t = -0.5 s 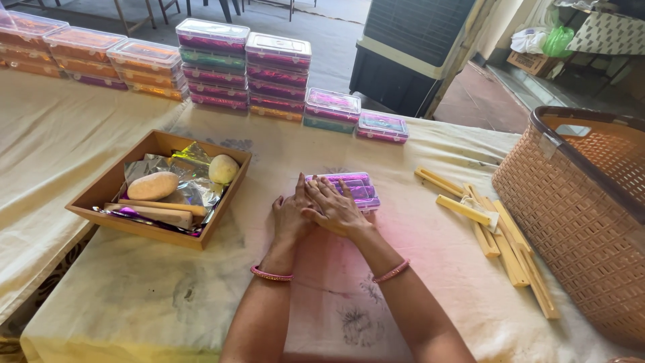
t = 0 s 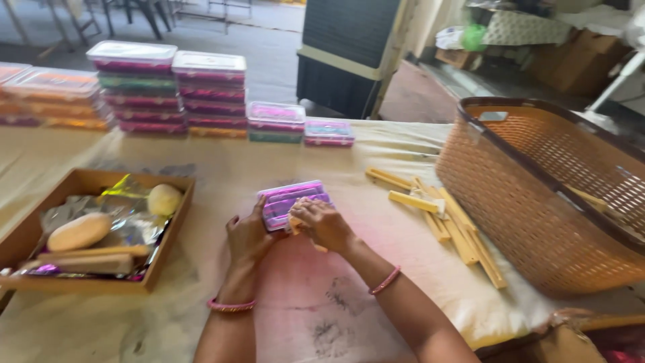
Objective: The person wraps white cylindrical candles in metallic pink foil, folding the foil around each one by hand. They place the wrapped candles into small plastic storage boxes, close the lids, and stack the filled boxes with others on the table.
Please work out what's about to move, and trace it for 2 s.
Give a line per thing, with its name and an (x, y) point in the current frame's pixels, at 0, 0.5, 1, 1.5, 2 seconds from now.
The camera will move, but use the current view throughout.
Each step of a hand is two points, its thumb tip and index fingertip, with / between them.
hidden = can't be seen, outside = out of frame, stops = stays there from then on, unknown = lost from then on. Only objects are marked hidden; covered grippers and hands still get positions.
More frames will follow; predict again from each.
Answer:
small clear plastic box of pink foil-wrapped candles: (294, 204) (313, 168) (325, 163) (358, 163) (386, 155)
left hand: (291, 231)/(261, 194) (298, 237)/(280, 209) stops
right hand: (298, 228)/(293, 209) (322, 184)/(317, 174) (332, 171)/(334, 171) (368, 165)/(366, 164) (392, 157)/(391, 158)

